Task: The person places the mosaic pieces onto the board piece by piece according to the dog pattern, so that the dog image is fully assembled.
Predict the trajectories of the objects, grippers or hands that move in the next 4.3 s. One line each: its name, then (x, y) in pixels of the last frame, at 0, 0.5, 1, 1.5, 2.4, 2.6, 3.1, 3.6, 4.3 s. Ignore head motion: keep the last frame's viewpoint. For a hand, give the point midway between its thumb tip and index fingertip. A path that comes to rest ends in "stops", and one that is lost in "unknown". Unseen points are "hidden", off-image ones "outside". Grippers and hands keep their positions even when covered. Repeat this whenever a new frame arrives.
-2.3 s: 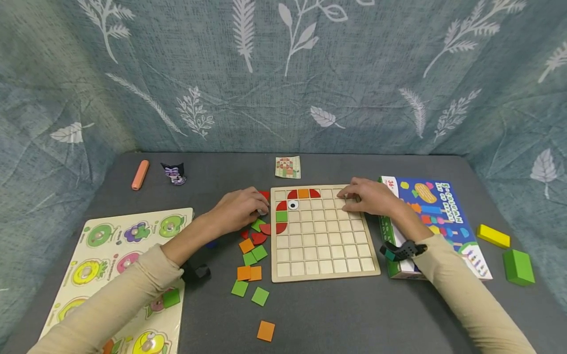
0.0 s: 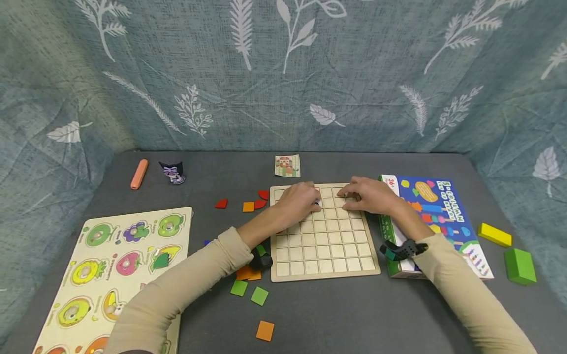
green square tile: (260, 250) (260, 250) (259, 250) (259, 250) hidden hidden (229, 248) stops
left hand: (308, 208) (310, 207) (301, 215) (250, 261) (229, 248) (233, 238) (230, 231) (233, 231) (234, 235)

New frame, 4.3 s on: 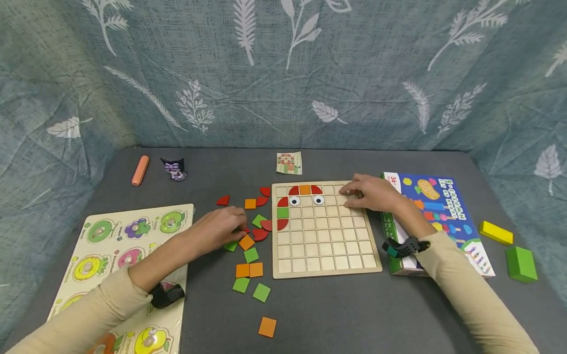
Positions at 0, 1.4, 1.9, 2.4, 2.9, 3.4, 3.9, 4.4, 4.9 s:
red triangle tile: (245, 232) (306, 203) stops
red quarter-circle tile: (260, 234) (260, 234) (260, 234) (260, 234) (260, 234) (263, 236) (268, 234) (305, 213) (321, 210)
left hand: (235, 233) (297, 207) (268, 219) (251, 234) (250, 241) (252, 239) (260, 238) (297, 216) (312, 213)

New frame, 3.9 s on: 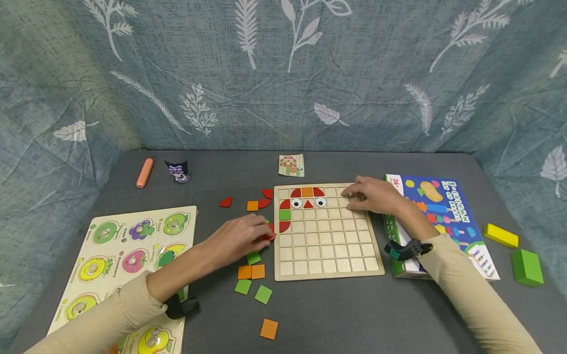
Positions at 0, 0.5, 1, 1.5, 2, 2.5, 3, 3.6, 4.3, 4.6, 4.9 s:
red quarter-circle tile: (270, 236) (307, 215) (323, 212) stops
left hand: (262, 239) (299, 218) (314, 214) (314, 214) (309, 213) (315, 216) (297, 227) (240, 251) (250, 240) (262, 231) (265, 233)

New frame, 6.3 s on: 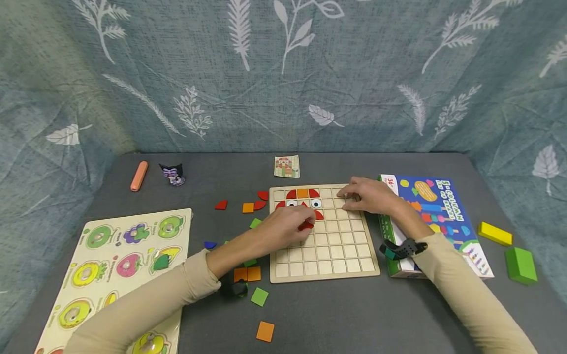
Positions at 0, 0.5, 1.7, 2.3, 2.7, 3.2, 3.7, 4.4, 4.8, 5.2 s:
red quarter-circle tile: (307, 225) (316, 230) (320, 225) stops
left hand: (299, 226) (303, 233) (300, 230) (259, 228) (248, 201) (257, 193) (256, 189) (257, 187) (268, 198) (283, 220)

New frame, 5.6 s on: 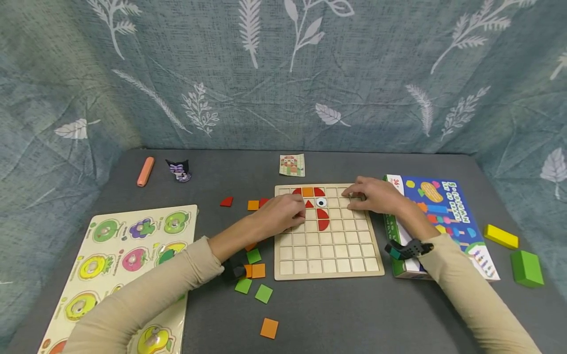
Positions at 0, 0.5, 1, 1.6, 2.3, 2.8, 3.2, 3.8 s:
red quarter-circle tile: (261, 235) (261, 235) (261, 235) (261, 235) (262, 236) (261, 235) (261, 235) (298, 227)
left hand: (292, 219) (292, 219) (291, 219) (257, 235) (251, 243) (253, 240) (256, 237) (288, 227)

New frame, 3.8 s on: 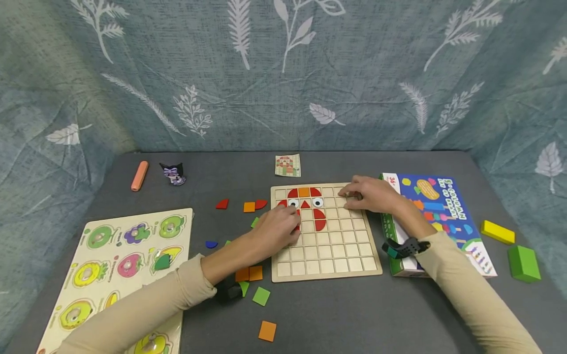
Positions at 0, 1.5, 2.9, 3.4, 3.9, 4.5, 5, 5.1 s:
orange square tile: (249, 206) hidden (250, 206) (253, 204) (302, 226) (309, 226) stops
left hand: (284, 228) (267, 207) (241, 207) (246, 207) (291, 227) (298, 230) (275, 236) (256, 238)

